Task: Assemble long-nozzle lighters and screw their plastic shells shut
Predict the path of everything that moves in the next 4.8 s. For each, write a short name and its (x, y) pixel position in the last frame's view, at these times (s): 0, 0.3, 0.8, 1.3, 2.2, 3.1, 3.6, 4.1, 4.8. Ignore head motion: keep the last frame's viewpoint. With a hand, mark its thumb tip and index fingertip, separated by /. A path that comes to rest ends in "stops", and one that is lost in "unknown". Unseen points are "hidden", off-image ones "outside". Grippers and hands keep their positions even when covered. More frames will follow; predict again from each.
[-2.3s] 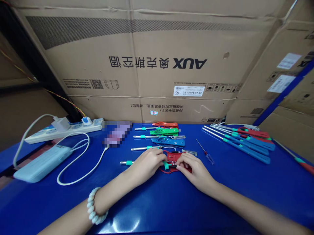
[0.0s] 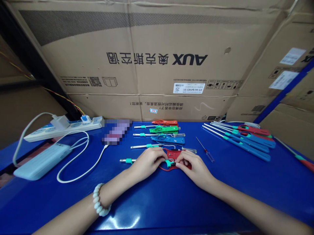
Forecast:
left hand: (164, 159)/(168, 163) (164, 159)/(169, 163) (166, 165)/(168, 165) (164, 164)/(168, 163) (165, 164)/(167, 163) (162, 161)/(169, 160) (157, 157)/(157, 162) (156, 159)/(157, 164) (155, 158)/(157, 164)
right hand: (177, 162)/(178, 166) (176, 163)/(178, 167) (176, 164)/(178, 169) (180, 166)/(174, 165) (179, 164)/(178, 169) (182, 164)/(177, 166) (175, 172)/(169, 161) (175, 173)/(169, 161) (185, 153)/(180, 148)

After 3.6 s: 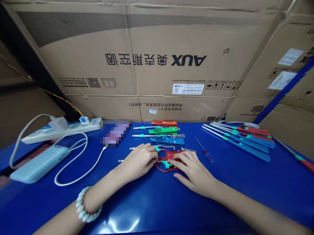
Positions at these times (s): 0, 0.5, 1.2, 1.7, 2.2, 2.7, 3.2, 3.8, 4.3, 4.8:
right hand: (175, 173)/(169, 163) (174, 174)/(169, 162) (185, 154)/(180, 149) (182, 155)/(181, 159) (181, 155)/(181, 158) (194, 152)/(194, 156) (183, 161)/(185, 166) (185, 163)/(185, 166) (186, 155)/(182, 151) (187, 151)/(188, 154)

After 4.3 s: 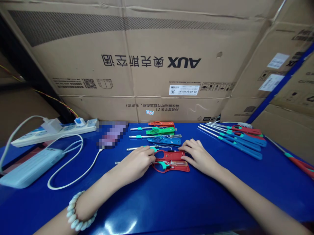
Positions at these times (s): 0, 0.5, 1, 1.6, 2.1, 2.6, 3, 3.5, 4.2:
red plastic shell half: (170, 156) (171, 152) (170, 151) (169, 156) (171, 163) (172, 164) stops
left hand: (151, 160)/(152, 167) (151, 161)/(153, 165) (155, 151)/(159, 151) (155, 152)/(158, 150) (153, 161)/(155, 161) (152, 163)/(155, 163) (151, 163)/(155, 163) (151, 163)/(155, 163) (150, 163)/(152, 165)
right hand: (183, 155)/(179, 151) (184, 151)/(185, 153) (187, 151)/(188, 154) (182, 159)/(179, 155) (183, 167)/(178, 161) (182, 167)/(178, 162) (182, 168)/(178, 163) (182, 170)/(178, 164) (180, 171)/(179, 166)

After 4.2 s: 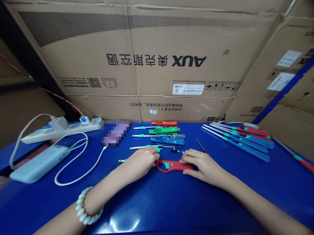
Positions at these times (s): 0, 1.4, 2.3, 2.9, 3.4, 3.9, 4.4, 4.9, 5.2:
red long-nozzle lighter body: (172, 168) (170, 163) (167, 163) (177, 153) (176, 155) (165, 158) (166, 159) (165, 157) (164, 152)
red plastic shell half: (175, 165) (172, 160) (168, 161) (179, 153) (178, 154) (167, 157) (167, 158) (166, 156) (168, 151)
left hand: (153, 162)/(155, 164) (157, 163)/(157, 162) (161, 160)/(161, 160) (152, 154)/(153, 142) (154, 155)/(149, 156) (156, 156)/(153, 160) (156, 156)/(156, 158) (159, 157)/(156, 157) (153, 150)/(150, 150)
right hand: (183, 171)/(182, 166) (183, 164)/(183, 166) (172, 160)/(170, 166) (184, 153)/(185, 157) (184, 155)/(183, 158) (175, 157)/(173, 160) (168, 163)/(171, 161) (168, 162)/(169, 160) (178, 159)/(177, 157)

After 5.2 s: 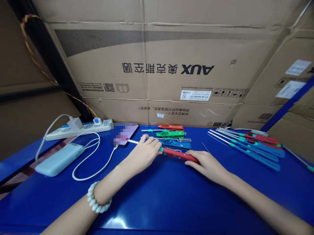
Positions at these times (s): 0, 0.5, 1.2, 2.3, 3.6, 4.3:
red long-nozzle lighter body: (173, 154) (177, 168) (179, 166) (176, 168) (182, 171) (182, 171)
red plastic shell half: (177, 153) (181, 167) (182, 164) (179, 166) (184, 170) (184, 170)
left hand: (162, 152)/(159, 152) (174, 172)/(179, 166) (176, 170)/(179, 169) (177, 170)/(175, 169) (179, 173)/(177, 176) (180, 174)/(177, 175)
right hand: (186, 162)/(185, 160) (182, 171)/(181, 161) (194, 169)/(187, 171) (202, 162)/(203, 168) (186, 168)/(187, 172) (192, 157)/(197, 162)

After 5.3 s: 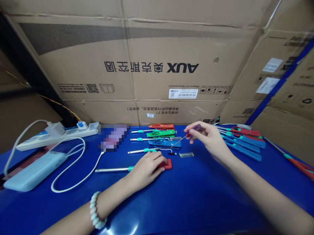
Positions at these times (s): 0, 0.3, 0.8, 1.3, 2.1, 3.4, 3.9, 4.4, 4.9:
small red-handled screwdriver: (185, 138) (179, 144) (179, 146) (173, 149) (172, 145) stops
right hand: (188, 129)/(188, 131) (176, 140)/(176, 143) (177, 145)/(177, 148) (169, 147)/(165, 142) (169, 142)/(169, 144) (168, 142)/(162, 140) (169, 143)/(161, 143) (168, 142)/(166, 143) (169, 141)/(164, 143)

